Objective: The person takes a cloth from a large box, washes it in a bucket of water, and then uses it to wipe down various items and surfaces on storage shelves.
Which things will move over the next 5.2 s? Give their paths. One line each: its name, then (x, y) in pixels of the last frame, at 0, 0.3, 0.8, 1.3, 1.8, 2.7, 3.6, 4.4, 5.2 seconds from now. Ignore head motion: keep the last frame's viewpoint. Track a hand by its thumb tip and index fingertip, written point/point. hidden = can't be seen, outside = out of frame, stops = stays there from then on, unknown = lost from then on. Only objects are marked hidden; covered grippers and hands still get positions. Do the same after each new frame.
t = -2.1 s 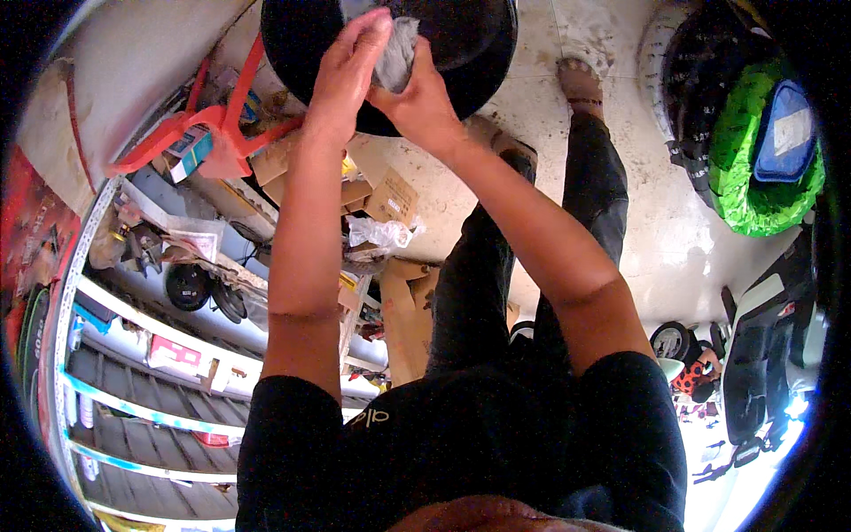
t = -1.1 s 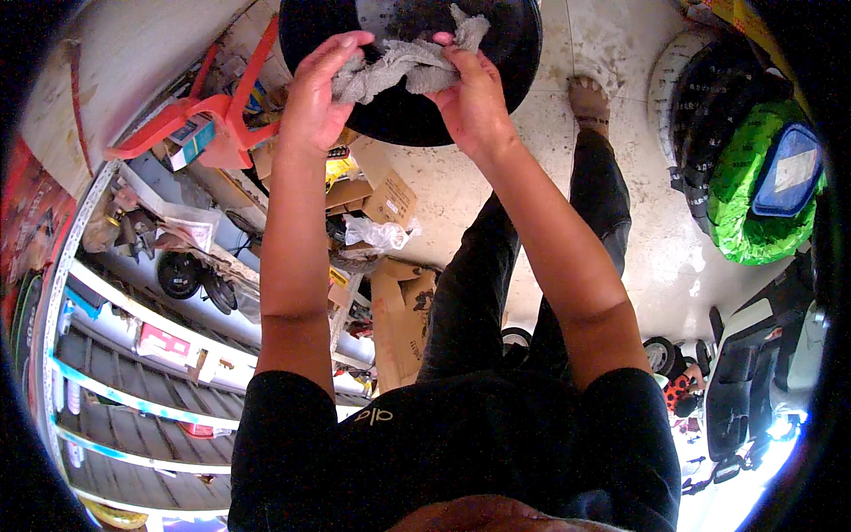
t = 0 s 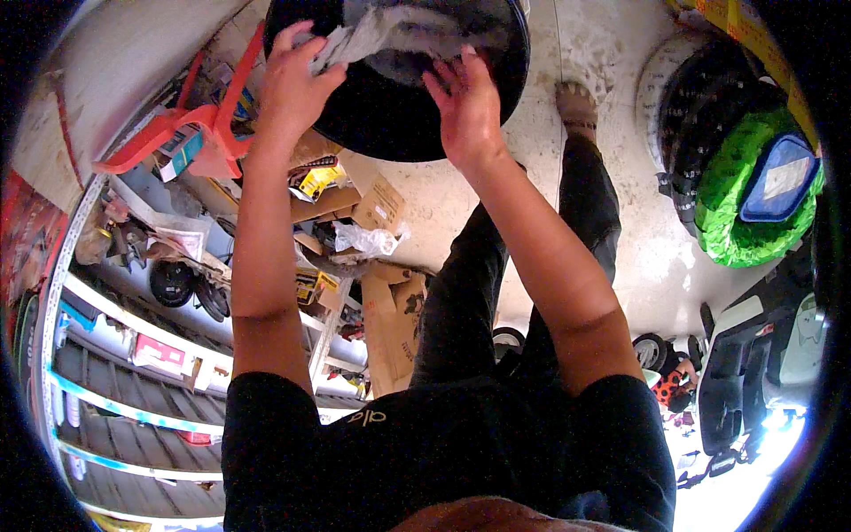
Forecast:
grey cloth: (392, 32) (411, 40) (429, 91) (438, 87) (422, 78) (431, 112) (396, 88) (387, 96) (410, 55)
left hand: (341, 65)/(323, 40) (400, 38)/(387, 14) (425, 116)/(421, 88) (465, 110)/(450, 111) (393, 24)/(387, 32) (430, 176)/(436, 151) (390, 61)/(400, 71) (380, 79)/(393, 83) (356, 21)/(369, 23)
right hand: (465, 54)/(462, 47) (452, 61)/(458, 53) (468, 55)/(439, 52) (457, 63)/(430, 61) (454, 60)/(430, 53) (454, 55)/(425, 60) (376, 82)/(370, 89) (361, 129)/(366, 118) (399, 74)/(432, 54)

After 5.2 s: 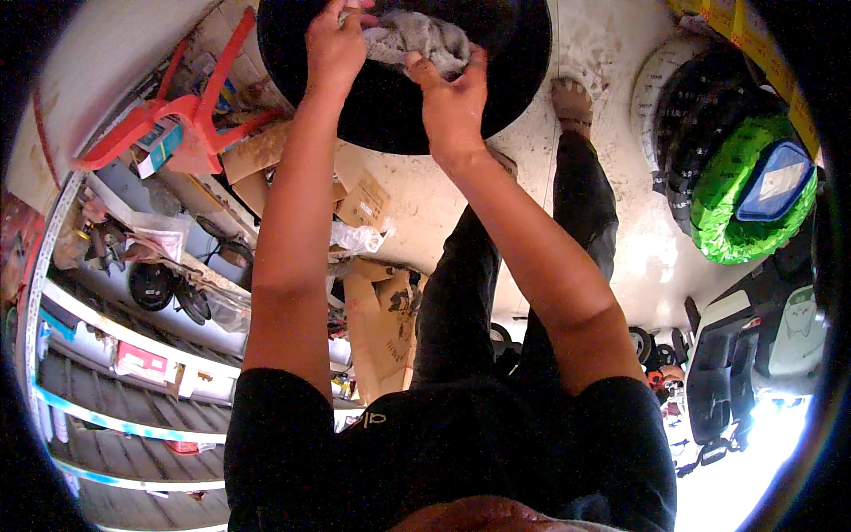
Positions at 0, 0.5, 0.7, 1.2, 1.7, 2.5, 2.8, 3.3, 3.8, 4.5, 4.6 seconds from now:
grey cloth: (415, 40) (428, 55) (424, 50) (425, 18) (440, 101) (408, 67) (391, 81) (423, 79) (433, 58) (430, 314) (400, 347)
left hand: (358, 2)/(370, 6) (405, 58)/(407, 30) (391, 47)/(395, 25) (411, 20)/(406, 5) (434, 153)/(436, 132) (410, 50)/(415, 40) (400, 48)/(439, 25) (429, 54)/(448, 61) (417, 22)/(422, 14) (399, 327)/(378, 283) (387, 357)/(363, 321)
right hand: (405, 58)/(440, 40) (446, 48)/(455, 34) (454, 46)/(462, 37) (442, 57)/(463, 41) (458, 41)/(438, 41) (392, 62)/(387, 60) (373, 89)/(372, 96) (386, 102)/(386, 97) (411, 85)/(425, 62) (432, 324)/(465, 264) (390, 366)/(421, 305)

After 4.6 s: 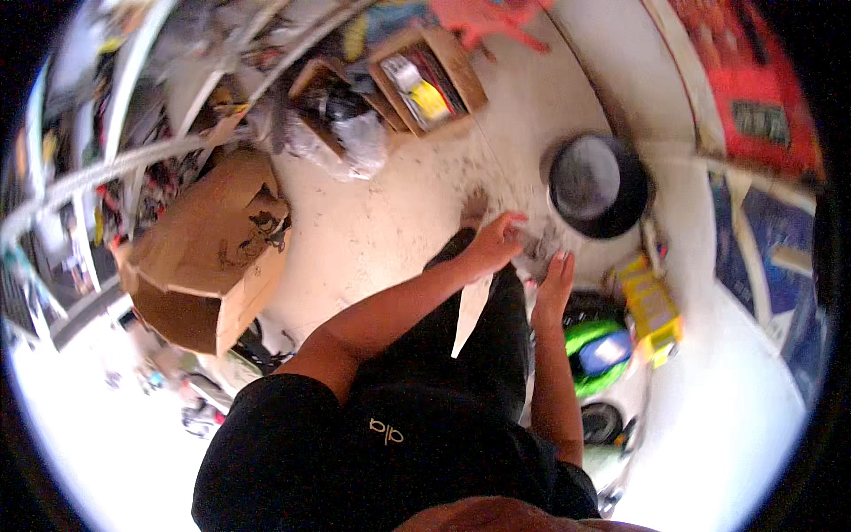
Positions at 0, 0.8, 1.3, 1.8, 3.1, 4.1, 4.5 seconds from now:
grey cloth: (536, 251) (335, 343) (241, 376) (216, 372) (212, 251) (138, 196) (146, 246)
left hand: (518, 249)/(525, 222) (327, 341)/(337, 322) (224, 390)/(223, 380) (199, 374)/(205, 358) (131, 475)/(118, 470) (138, 342)/(131, 337) (138, 245)/(145, 238)
right hand: (559, 253)/(567, 247) (302, 328)/(308, 303) (224, 349)/(232, 331) (198, 369)/(210, 369) (191, 235)/(201, 237) (128, 201)/(132, 180) (144, 241)/(142, 234)

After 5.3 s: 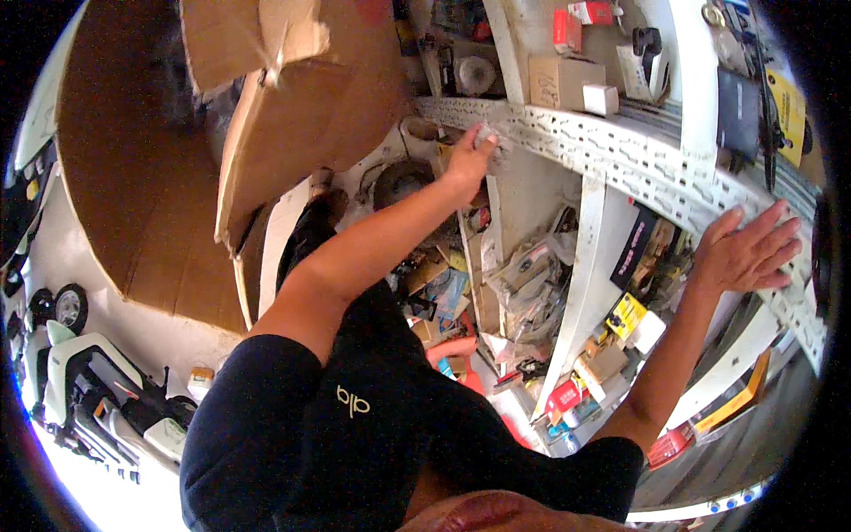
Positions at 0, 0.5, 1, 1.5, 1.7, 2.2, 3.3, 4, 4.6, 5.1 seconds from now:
grey cloth: (489, 141) (509, 97) (474, 20) outside outside outside outside outside outside outside
left hand: (495, 138)/(483, 125) (513, 107)/(501, 87) (500, 58)/(500, 34) outside (492, 2)/outside outside outside outside outside outside
right hand: (743, 199)/(780, 194) (739, 209)/(768, 193) (739, 220)/(764, 202) (735, 226)/(762, 225) (737, 206)/(762, 195) (724, 234)/(756, 219) (721, 230)/(732, 215) (722, 228)/(733, 213) (697, 223)/(716, 212) (704, 221)/(719, 216)

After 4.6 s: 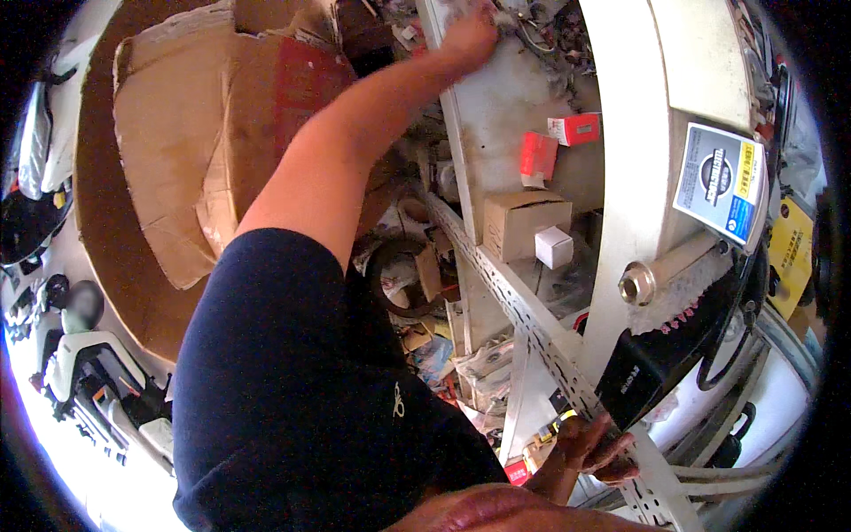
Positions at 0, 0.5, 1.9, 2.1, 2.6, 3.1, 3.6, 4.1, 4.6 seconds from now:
grey cloth: (479, 13) (511, 54) (536, 162) (557, 145) hidden hidden hidden hidden (531, 120)
small brown cardboard box: (525, 223) (525, 223) (525, 223) (525, 223) (525, 223) (528, 227) (554, 210) (571, 198) (568, 191)
small white box: (553, 247) (553, 247) (553, 247) (553, 247) (553, 247) (548, 246) (572, 228) (591, 216) (587, 203)
small red carton: (537, 157) (537, 157) (554, 167) (573, 161) (571, 172) stops
small red and white carton: (574, 129) (574, 129) (585, 142) (592, 143) (594, 161) stops
left hand: (486, 32)/(484, 19) (495, 66)/(499, 55) (524, 162)/(538, 153) (546, 140)/(550, 134) (537, 121)/(535, 115) (487, 224)/(532, 225) (523, 221)/(559, 219) (547, 217)/(575, 210) (556, 217)/(574, 206)
right hand: (583, 420)/(617, 410) (599, 415)/(610, 421) (581, 423)/(618, 398) (571, 425)/(619, 397) (583, 425)/(622, 399) stops

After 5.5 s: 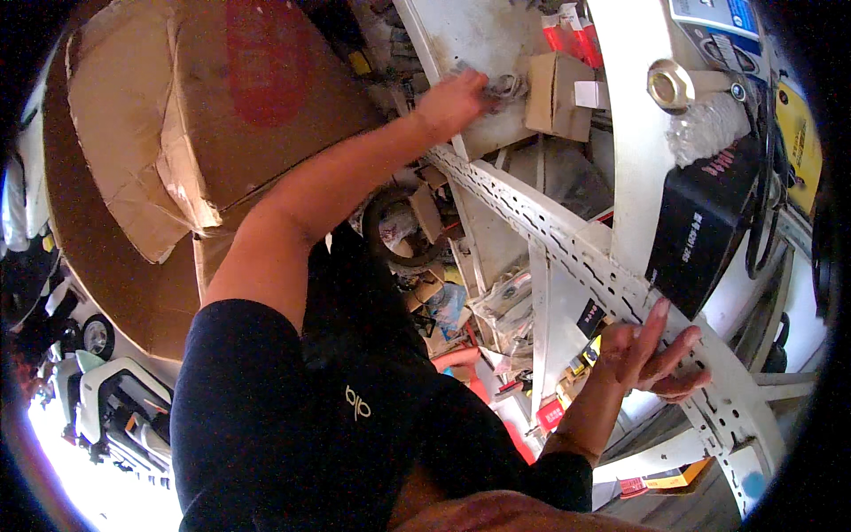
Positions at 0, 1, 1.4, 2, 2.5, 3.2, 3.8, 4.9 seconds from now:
grey cloth: (495, 88) (471, 79) (462, 75) (477, 116) (436, 109) outside outside outside
left hand: (475, 99)/(492, 92) (411, 23)/(421, 17) (425, 82)/(441, 80) (448, 137)/(459, 133) (426, 105)/(442, 93) (498, 25)/(490, 16) outside outside
right hand: (637, 336)/(660, 301) (701, 392)/(732, 388) (717, 380)/(753, 351) (713, 387)/(746, 352) (714, 376)/(743, 341) (698, 388)/(750, 357) (704, 347)/(742, 373) (682, 373)/(737, 374)

